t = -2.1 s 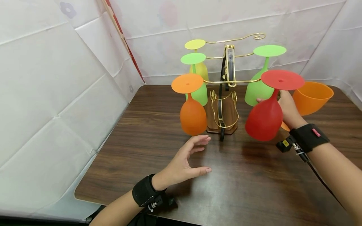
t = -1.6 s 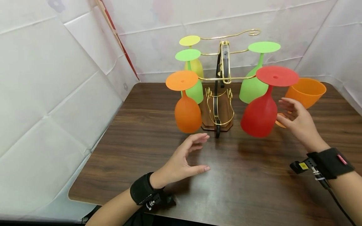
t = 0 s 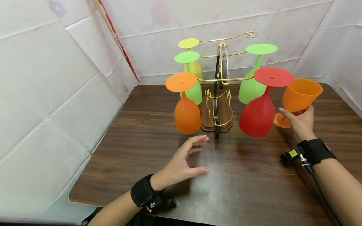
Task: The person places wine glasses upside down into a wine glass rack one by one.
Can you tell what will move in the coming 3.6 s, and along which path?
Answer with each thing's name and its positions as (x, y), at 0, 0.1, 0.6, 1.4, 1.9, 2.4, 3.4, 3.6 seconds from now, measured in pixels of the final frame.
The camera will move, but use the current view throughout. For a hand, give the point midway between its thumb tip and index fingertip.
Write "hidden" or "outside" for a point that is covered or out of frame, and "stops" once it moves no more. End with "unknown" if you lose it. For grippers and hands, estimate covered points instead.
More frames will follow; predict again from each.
orange plastic wine glass: (298, 100) (298, 99) (302, 95) (311, 113) (303, 128) (278, 138) (220, 147) hidden
right hand: (288, 104) (287, 103) (291, 99) (292, 121) (285, 138) (263, 149) (213, 156) unknown

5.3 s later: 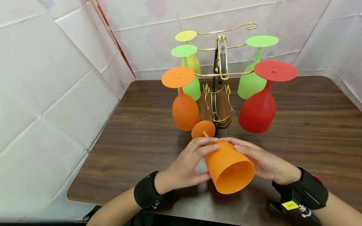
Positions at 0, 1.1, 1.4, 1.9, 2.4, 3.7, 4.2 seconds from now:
orange plastic wine glass: (226, 163) (216, 145) (222, 149) (230, 149) (290, 141) (291, 83) hidden
left hand: (212, 160) (207, 151) (211, 156) (208, 154) (204, 153) (203, 153) unknown
right hand: (224, 145) (223, 148) (219, 155) (228, 155) (281, 150) (287, 87) unknown

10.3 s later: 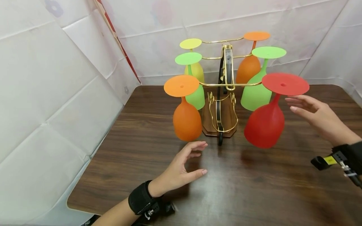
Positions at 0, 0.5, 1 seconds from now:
right hand: (287, 101) (305, 133) unknown

